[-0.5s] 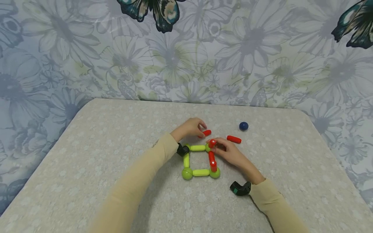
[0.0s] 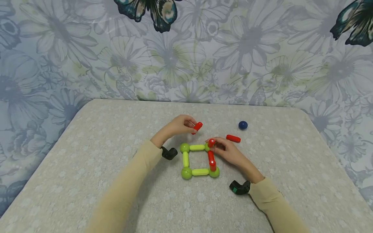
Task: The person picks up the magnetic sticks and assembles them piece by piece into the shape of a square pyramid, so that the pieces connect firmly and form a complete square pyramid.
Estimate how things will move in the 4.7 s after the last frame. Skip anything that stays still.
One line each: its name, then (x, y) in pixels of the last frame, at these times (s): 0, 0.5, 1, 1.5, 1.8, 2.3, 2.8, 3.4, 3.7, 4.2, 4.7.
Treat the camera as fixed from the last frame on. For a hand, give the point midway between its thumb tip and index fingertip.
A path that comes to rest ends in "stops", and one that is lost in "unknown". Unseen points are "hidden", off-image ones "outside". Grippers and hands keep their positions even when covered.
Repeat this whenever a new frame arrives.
red magnetic stick: (197, 127) (187, 159) (185, 166) (186, 165) (186, 165) (202, 164) (206, 159) (206, 159) (206, 159) (206, 159) hidden
red magnetic stick: (233, 138) (233, 138) (233, 138) (233, 138) (233, 138) (233, 138) (234, 138) (234, 138) (234, 145) (215, 156) (185, 157)
red magnetic stick: (211, 143) (211, 143) (211, 143) (211, 143) (210, 141) (185, 135) stops
red magnetic stick: (213, 165) (213, 165) (213, 165) (213, 165) (213, 163) (207, 142) (205, 136) stops
green and red magnetic square base: (199, 160) (199, 160) (199, 160) (199, 160) (198, 159) (193, 155) stops
left hand: (192, 130) (184, 160) (182, 167) (180, 142) (183, 149) (174, 163) (171, 153) (177, 138) stops
right hand: (204, 145) (205, 145) (205, 145) (210, 164) (206, 169) (202, 144) (219, 133) (232, 138) (232, 142) (212, 150) (181, 151)

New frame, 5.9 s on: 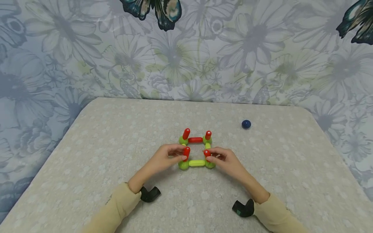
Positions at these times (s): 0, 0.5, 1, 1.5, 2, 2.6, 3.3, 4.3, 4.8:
red magnetic stick: (186, 134) (186, 134) (186, 134) (187, 138) (188, 142) stops
red magnetic stick: (208, 135) (208, 135) (208, 135) (205, 137) (202, 141) stops
blue magnetic ball: (246, 124) (246, 124) (246, 124) (246, 124) (246, 124) (246, 124) (219, 128) (197, 144) (196, 145)
left hand: (183, 153) (187, 151) (180, 138) (184, 139) (184, 143) (185, 144) (186, 143) (183, 147) (187, 156)
right hand: (201, 154) (196, 150) (206, 139) (198, 138) (196, 142) (229, 120) (212, 128) (193, 145) (196, 144)

